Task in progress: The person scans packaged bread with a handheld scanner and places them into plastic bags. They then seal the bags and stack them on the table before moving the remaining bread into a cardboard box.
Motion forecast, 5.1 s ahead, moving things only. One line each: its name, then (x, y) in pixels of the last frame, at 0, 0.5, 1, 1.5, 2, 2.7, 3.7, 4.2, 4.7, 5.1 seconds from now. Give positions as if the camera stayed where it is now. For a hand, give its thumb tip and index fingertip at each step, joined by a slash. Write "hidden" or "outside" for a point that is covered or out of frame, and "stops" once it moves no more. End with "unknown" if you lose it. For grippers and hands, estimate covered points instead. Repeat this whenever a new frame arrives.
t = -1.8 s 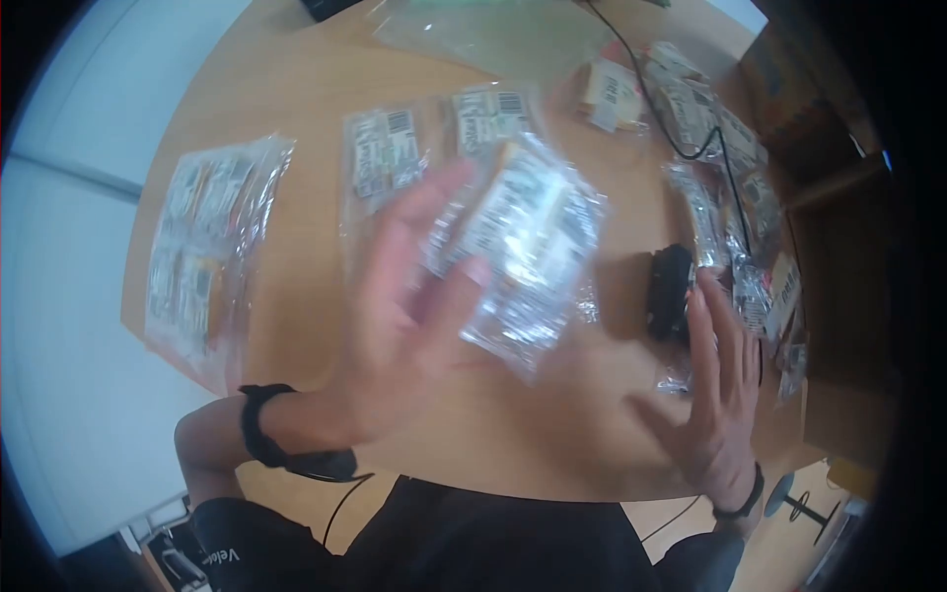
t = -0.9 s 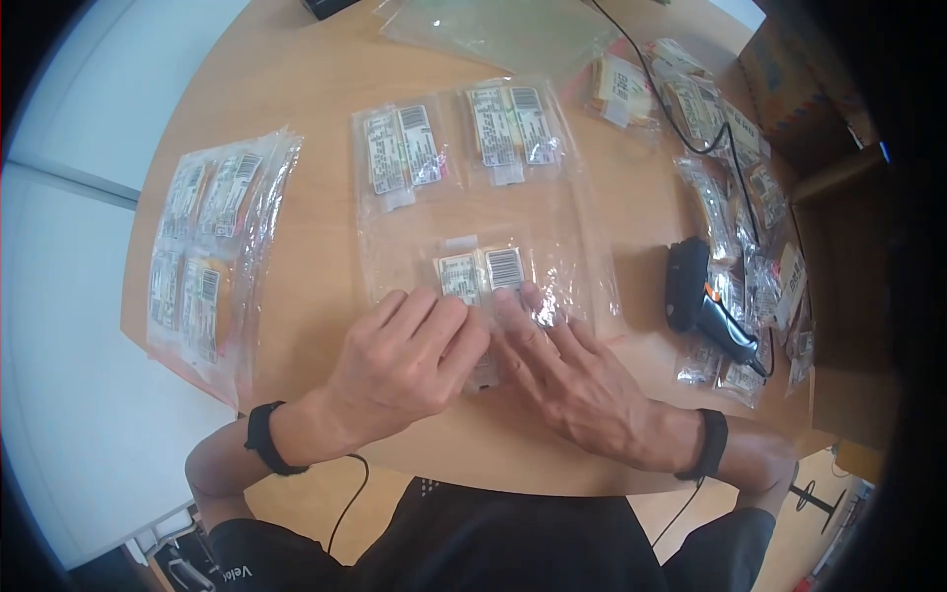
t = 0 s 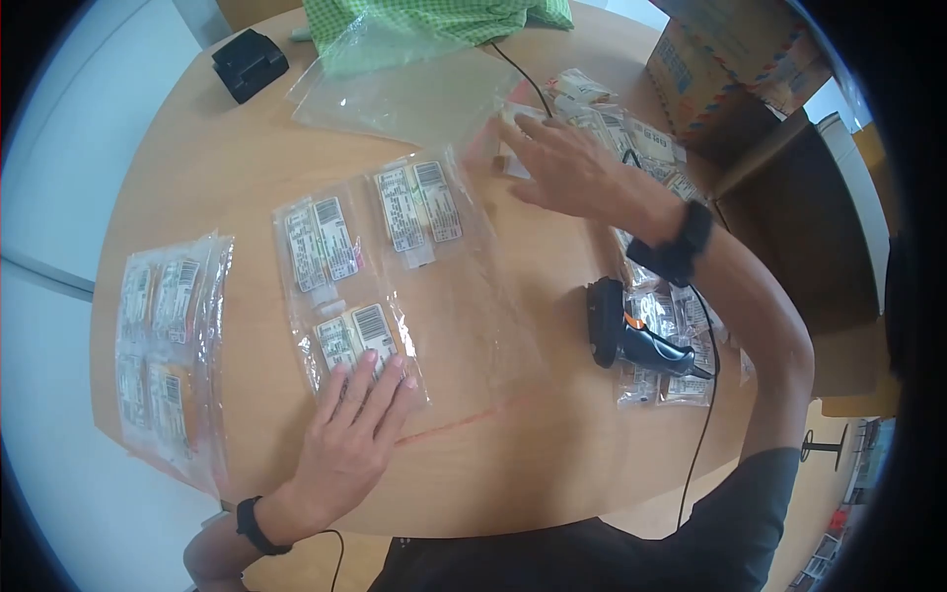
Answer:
black handheld barcode scanner: (636, 334) (636, 334) (636, 334) (626, 334) (621, 323) (623, 304) (615, 322) stops
wrapped bread slice with barcode label: (521, 141) (511, 158) (557, 314) (490, 265) (498, 240) (485, 257) (513, 493) (477, 385) (457, 332) (458, 327)
left hand: (384, 428)/(401, 383) (435, 401)/(423, 331) (540, 295)/(541, 271) (495, 292)/(481, 256) (498, 248)/(483, 222) (489, 260)/(477, 239) (434, 397)/(437, 374) (428, 407)/(433, 389) (430, 424)/(438, 380) (397, 477)/(392, 419)
right hand: (518, 172)/(505, 132) (573, 194)/(577, 169) (603, 380)/(616, 362) (642, 341)/(654, 273) (658, 386)/(656, 259) (641, 364)/(646, 255) (561, 498)/(539, 497) (501, 440)/(487, 429) (517, 417)/(481, 394) (552, 404)/(527, 390)

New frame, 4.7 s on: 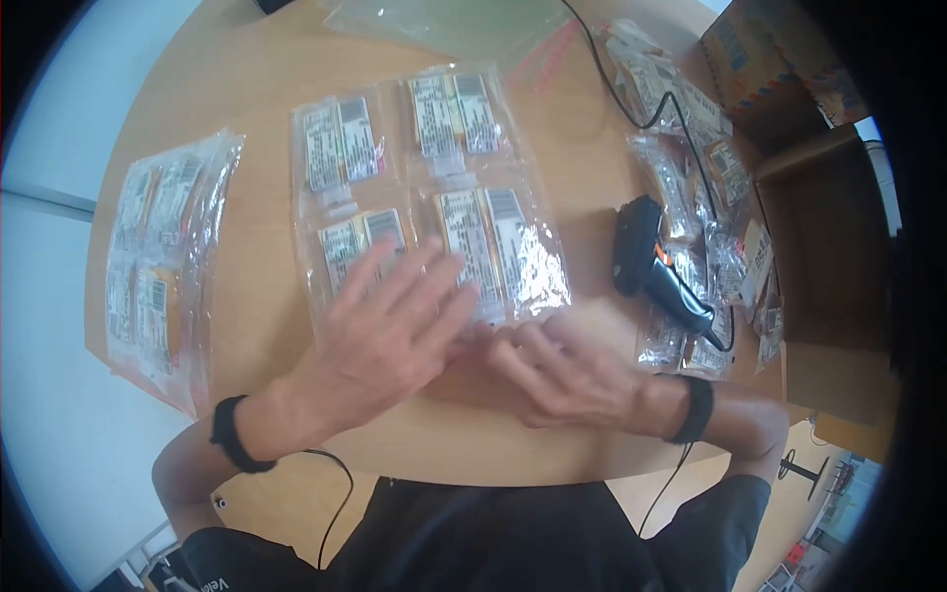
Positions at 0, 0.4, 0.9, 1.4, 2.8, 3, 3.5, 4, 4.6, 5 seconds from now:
clear plastic bag with red strip: (425, 204) (418, 217) (416, 217) (417, 213) (386, 238) (364, 253) (219, 242) (144, 271) (152, 252) (152, 252)
clear plastic bag with red strip: (451, 30) (451, 30) (451, 30) (451, 30) (451, 30) (451, 30) (451, 30) (451, 30) (454, 4) (464, 82)
wrapped bread slice with barcode label: (364, 252) (364, 252) (364, 252) (364, 252) (299, 279) (287, 283) (123, 320) (98, 306) (111, 307) (111, 307)
wrapped bread slice with barcode label: (482, 249) (484, 244) (484, 244) (484, 244) (424, 308) (410, 313) (253, 319) (146, 310) stops
left hand: (440, 349)/(457, 297) (393, 408)/(397, 339) (392, 376)/(388, 339) (408, 399)/(398, 347) (306, 333)/(341, 334) (291, 334)/(323, 340) (124, 326)/(154, 327) (109, 349)/(117, 352) (183, 420)/(160, 372) (491, 101)/(465, 75)
right hand: (538, 354)/(504, 319) (575, 347)/(551, 326) (580, 336)/(550, 311) (559, 319)/(561, 305) (506, 360)/(493, 348) (498, 152)/(494, 133) (356, 36)/(378, 46) (179, 136)/(180, 140) (506, 68)/(509, 68) (441, 241)/(438, 231)

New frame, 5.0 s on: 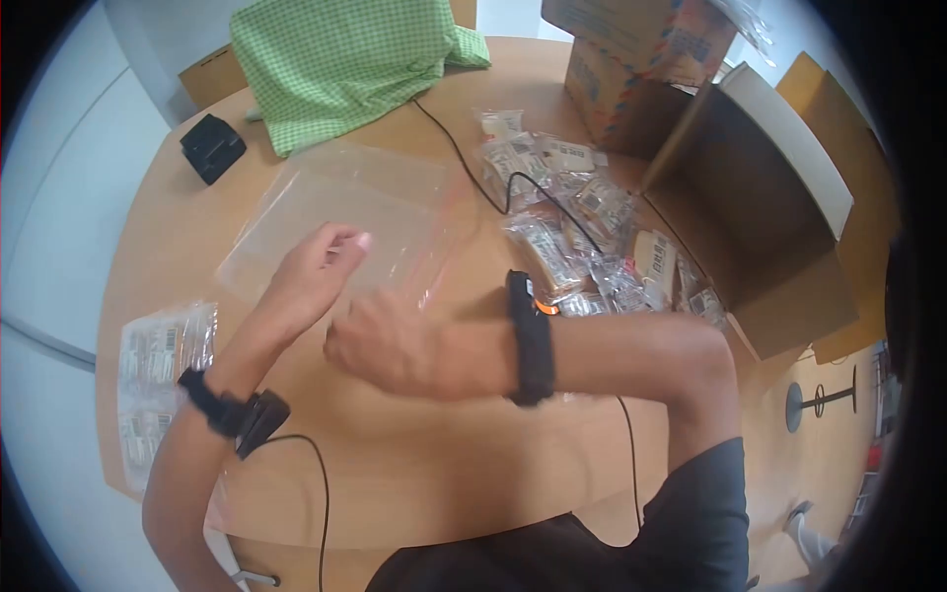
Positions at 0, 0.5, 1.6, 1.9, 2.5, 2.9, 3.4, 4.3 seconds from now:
black handheld barcode scanner: (533, 300) (533, 300) (533, 300) (533, 300) (542, 318) (547, 292) (558, 308) (562, 328)
clear plastic bag with red strip: (348, 244) (388, 313) (413, 335) (413, 335) (413, 335) (413, 335) (413, 335) (387, 319)
wrapped bread slice with barcode label: (515, 163) (515, 163) (519, 140) (514, 217) (420, 258) (442, 259) (392, 287) (552, 388)
left hand: (365, 255)/(350, 236) (419, 395)/(429, 345) (442, 395)/(430, 360) (439, 259)/(442, 238) (385, 279)/(376, 258) (404, 284)/(394, 259) (354, 315)/(347, 287) (412, 401)/(401, 388)
right hand: (364, 361)/(361, 354) (582, 361)/(575, 308) (533, 142)/(540, 150) (541, 255)/(523, 245) (564, 362)/(556, 260) (564, 342)/(557, 233) (577, 350)/(560, 267) (575, 409)/(563, 374)

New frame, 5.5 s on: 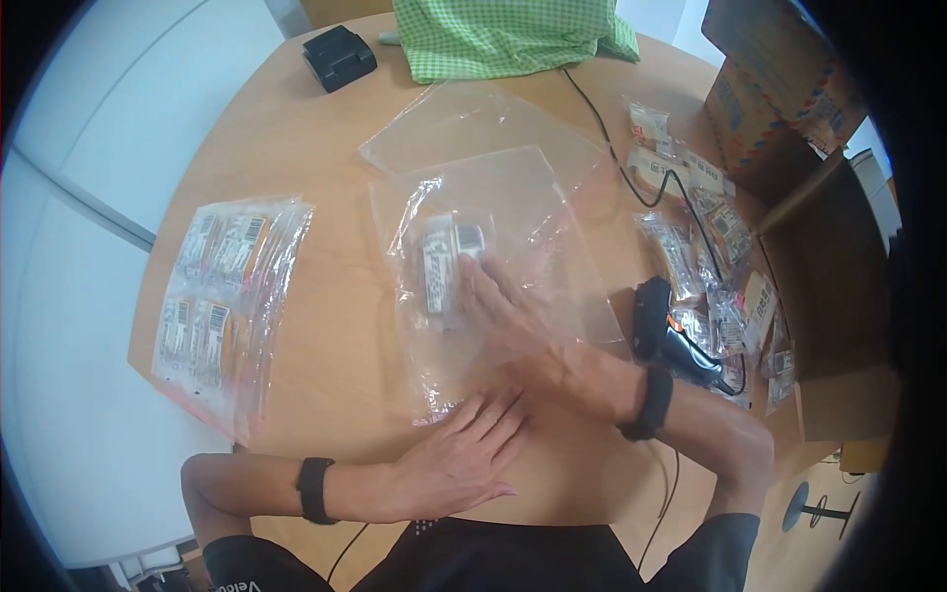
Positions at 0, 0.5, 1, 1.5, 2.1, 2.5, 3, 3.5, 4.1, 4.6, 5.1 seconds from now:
black handheld barcode scanner: (673, 334) (673, 334) (673, 334) (673, 334) (673, 334) (663, 330) (668, 295) (666, 301) (676, 320) stops
clear plastic bag with red strip: (491, 278) (491, 279) (505, 301) (505, 301) (505, 301) (505, 301) (505, 301) (505, 301) (505, 301) (508, 276) (492, 285)
wrapped bread slice with barcode label: (451, 266) (434, 224) stops
wrapped bread slice with barcode label: (725, 225) (725, 225) (725, 225) (725, 231) (637, 223) (518, 222) (571, 219) (532, 258) (637, 359) (551, 371) (544, 247)
left hand: (514, 493)/(526, 423) (502, 502)/(524, 442) (491, 497)/(526, 444) (549, 481)/(589, 431) (656, 362)/(698, 252) (493, 233)/(486, 197) (547, 231)/(546, 185) (510, 256)/(499, 198) (623, 472)/(640, 344) (477, 382)/(495, 353) (494, 490)/(496, 428)
right hand: (503, 344)/(471, 294) (449, 317)/(447, 266) (728, 225)/(739, 211) (737, 234)/(748, 221) (665, 358)/(671, 313) (672, 374)/(691, 292) (676, 355)/(692, 239) (669, 345)/(692, 254) (606, 423)/(643, 324) (542, 464)/(512, 433) (534, 377)/(535, 336)

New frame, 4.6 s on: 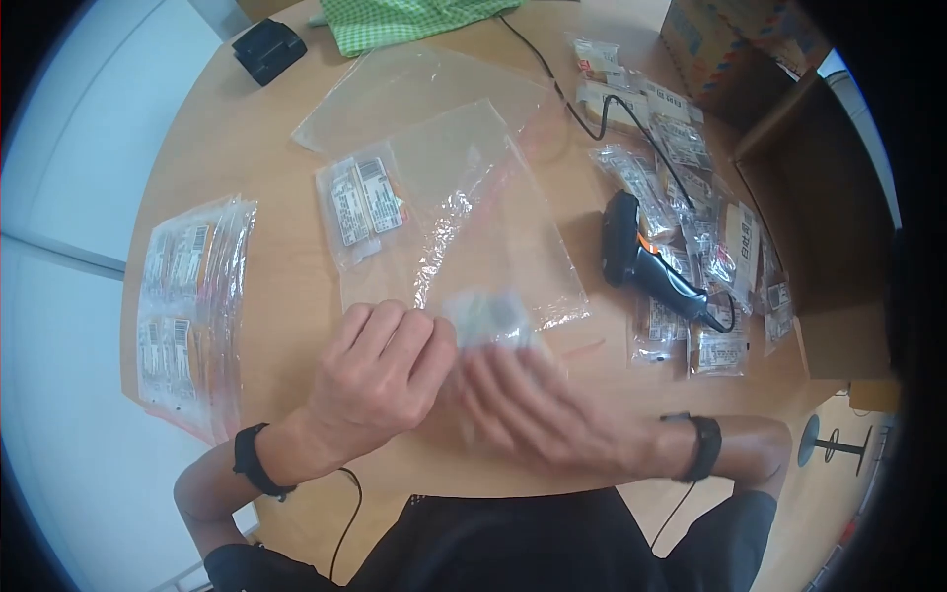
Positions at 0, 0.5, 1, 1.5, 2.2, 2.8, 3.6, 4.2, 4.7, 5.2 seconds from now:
black handheld barcode scanner: (645, 260) (645, 260) (645, 260) (645, 260) (645, 260) (625, 236) (610, 266) (625, 278) (634, 286) (634, 286)
clear plastic bag with red strip: (447, 237) (440, 249) (444, 255) stops
wrapped bread slice with barcode label: (491, 337) (482, 198) (456, 154) stops
wrapped bread slice with barcode label: (738, 244) (738, 244) (738, 244) (740, 236) (589, 198) (455, 172) (489, 216) (523, 232) (522, 441) (419, 341)
left hand: (422, 356)/(434, 323) (472, 466)/(462, 400) (459, 465)/(458, 408) (478, 470)/(494, 426) (531, 177)/(544, 168) (431, 125)/(416, 118) (485, 164)/(466, 146) (519, 262)/(447, 157) (412, 373)/(424, 345) (405, 383)/(416, 354)
right hand: (510, 437)/(466, 408) (496, 341)/(491, 297) (504, 411)/(485, 360) (733, 285)/(738, 222) (662, 238)/(646, 194) (638, 287)/(642, 186) (619, 319)/(625, 192) (597, 357)/(619, 236) (571, 447)/(556, 418) (501, 434)/(468, 384)

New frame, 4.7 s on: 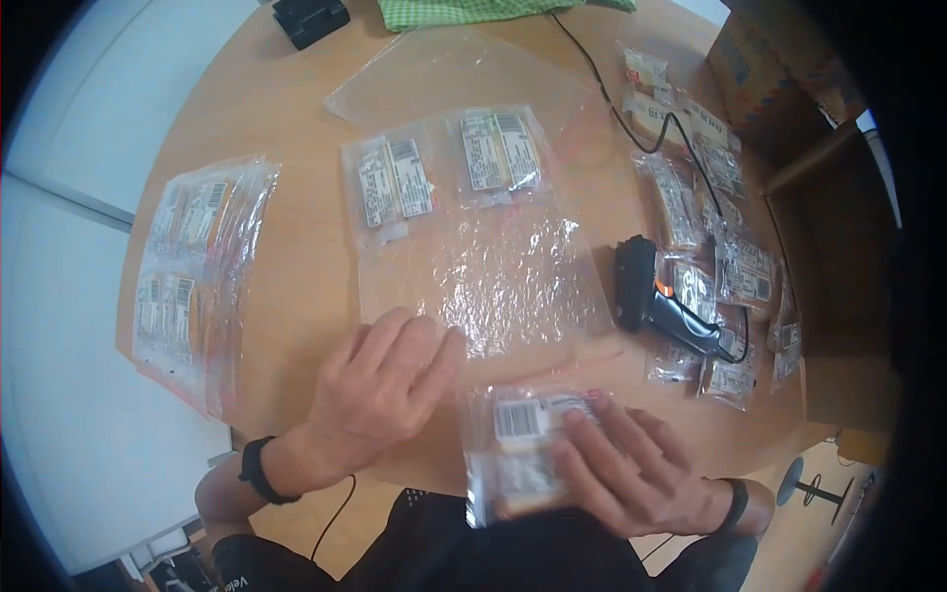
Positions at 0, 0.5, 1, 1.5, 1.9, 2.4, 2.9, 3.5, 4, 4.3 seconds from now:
black handheld barcode scanner: (661, 302) (661, 302) (661, 302) (661, 302) (661, 302) (661, 302) (684, 276) (678, 245) (667, 300) (667, 301)
wrapped bread slice with barcode label: (536, 448) (437, 331) (427, 296) (421, 315) stops
wrapped bread slice with barcode label: (746, 274) (746, 274) (746, 274) (745, 273) (774, 221) (583, 189) (557, 160) (579, 175) (570, 264) (650, 338)
left hand: (428, 365)/(447, 337) (421, 375)/(437, 345) (433, 378)/(448, 322) (426, 391)/(443, 334) (529, 369)/(522, 262) (555, 177)/(551, 156) (513, 155)/(510, 137) (523, 167)/(521, 135) (520, 268)/(523, 219) (623, 443)/(634, 316)
right hand: (582, 460)/(574, 430) (510, 437)/(484, 382) (543, 443)/(526, 392) (749, 303)/(748, 224) (794, 235)/(787, 212) (720, 325)/(736, 245) (684, 335)/(698, 207) (676, 313)/(700, 193) (671, 357)/(689, 257) (640, 352)/(665, 270)

